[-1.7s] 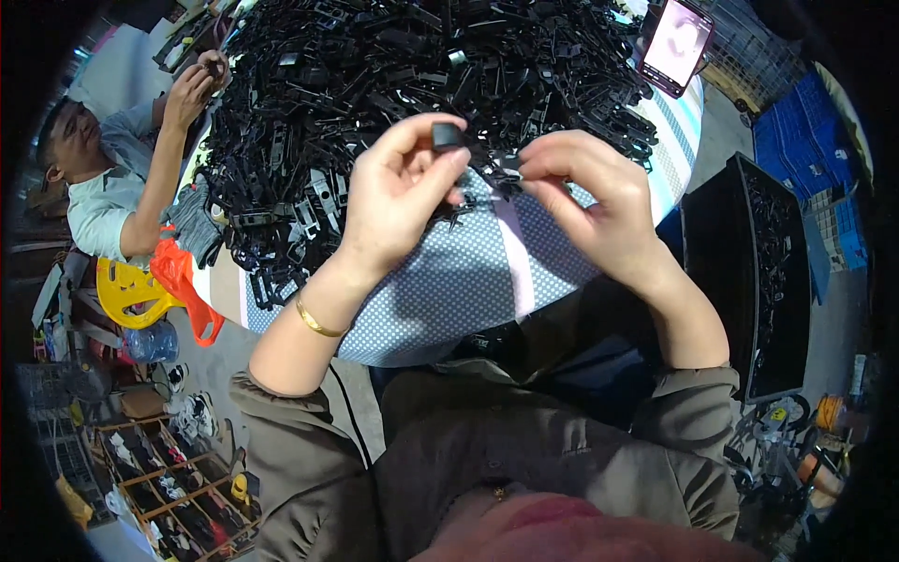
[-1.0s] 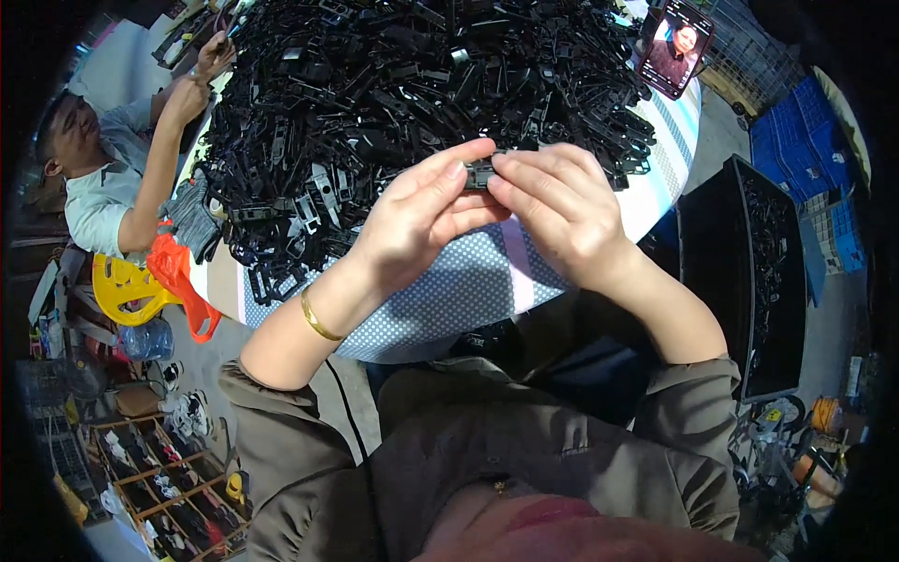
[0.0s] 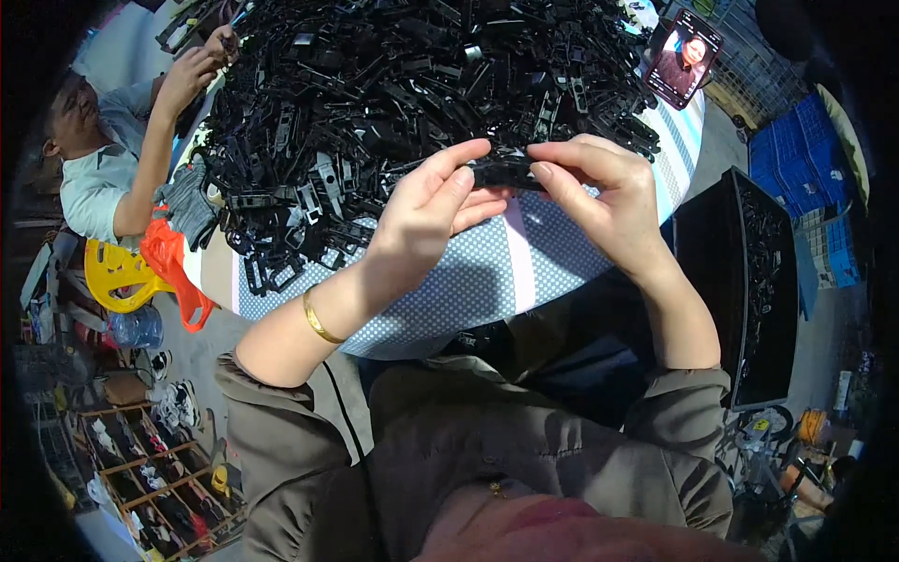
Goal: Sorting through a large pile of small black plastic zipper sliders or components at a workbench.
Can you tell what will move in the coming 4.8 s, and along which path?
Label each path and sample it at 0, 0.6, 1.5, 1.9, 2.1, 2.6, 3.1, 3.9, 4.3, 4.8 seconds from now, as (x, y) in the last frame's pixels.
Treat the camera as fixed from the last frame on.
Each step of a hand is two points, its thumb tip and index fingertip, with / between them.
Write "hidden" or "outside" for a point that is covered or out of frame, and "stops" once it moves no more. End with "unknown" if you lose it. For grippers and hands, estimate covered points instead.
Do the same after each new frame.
black plastic clip body: (492, 171) (489, 171) (524, 232) hidden hidden hidden hidden hidden hidden hidden
black plastic clip body: hidden hidden (545, 180) (516, 168) (495, 215) (525, 254) (491, 240) (467, 171) (487, 172) (492, 175)
black slotted clip insert: hidden hidden hidden hidden hidden (503, 142) (507, 198) (519, 160) (507, 165) (506, 170)
left hand: (465, 167)/(484, 152) (471, 175)/(481, 144) (518, 241)/(527, 213) (502, 230)/(510, 195) (502, 230)/(515, 186) (520, 249)/(526, 243) (497, 211)/(488, 183) (447, 140)/(460, 153) (456, 169)/(480, 148) (462, 166)/(473, 145)
right hand: (541, 172)/(533, 154) (530, 172)/(525, 154) (556, 146)/(531, 144) (543, 179)/(541, 159) (524, 228)/(520, 220) (517, 162)/(515, 142) (528, 209)/(531, 191) (548, 159)/(542, 155) (524, 173)/(527, 168) (516, 179)/(526, 181)

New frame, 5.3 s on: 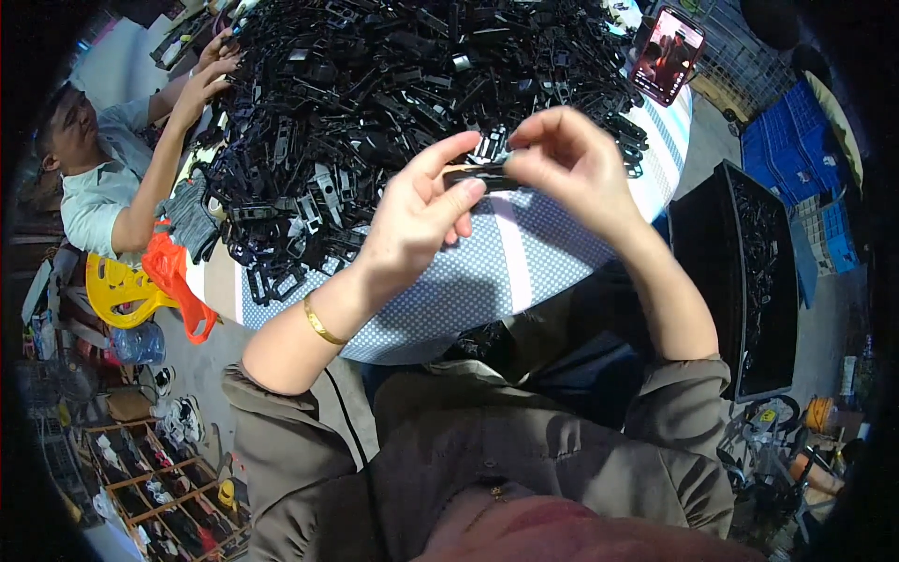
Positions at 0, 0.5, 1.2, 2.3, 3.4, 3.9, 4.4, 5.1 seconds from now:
black plastic clip body: (480, 178) (501, 190) (489, 184) (528, 261) hidden hidden hidden hidden
black plastic clip cover: hidden (469, 93) (504, 186) hidden hidden hidden hidden hidden
long black plastic clip piece: hidden hidden hidden hidden hidden (460, 163) (451, 160) (425, 141)
glossy black clip cover: hidden hidden hidden hidden hidden (498, 201) (516, 208) (541, 218)
left hand: (476, 191)/(471, 149) (472, 180)/(494, 172) (461, 173)/(478, 158) (526, 280)/(555, 238) (422, 190)/(424, 162) (430, 207)/(453, 177) (430, 171)/(434, 146) (422, 142)/(412, 104)
right hand: (510, 163)/(520, 149) (490, 104)/(490, 88) (517, 208)/(504, 177) (587, 167)/(566, 162) (499, 205)/(490, 183) (521, 203)/(517, 187) (525, 194)/(509, 163) (527, 181)/(526, 162)

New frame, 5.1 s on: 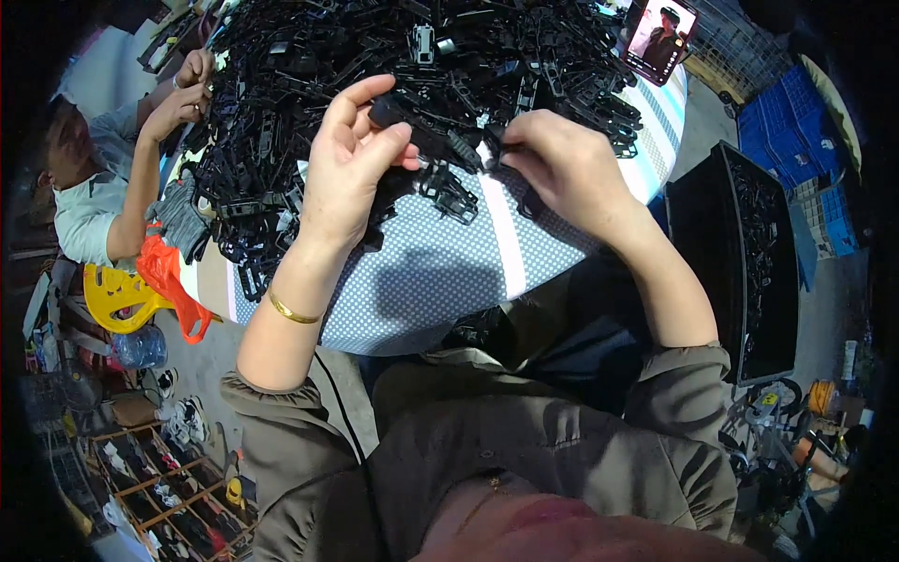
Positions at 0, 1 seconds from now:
long black plastic clip piece: (410, 126) (467, 188)
left hand: (406, 128)/(395, 90) (455, 173)/(453, 157)
right hand: (517, 164)/(515, 144) (521, 144)/(521, 150)

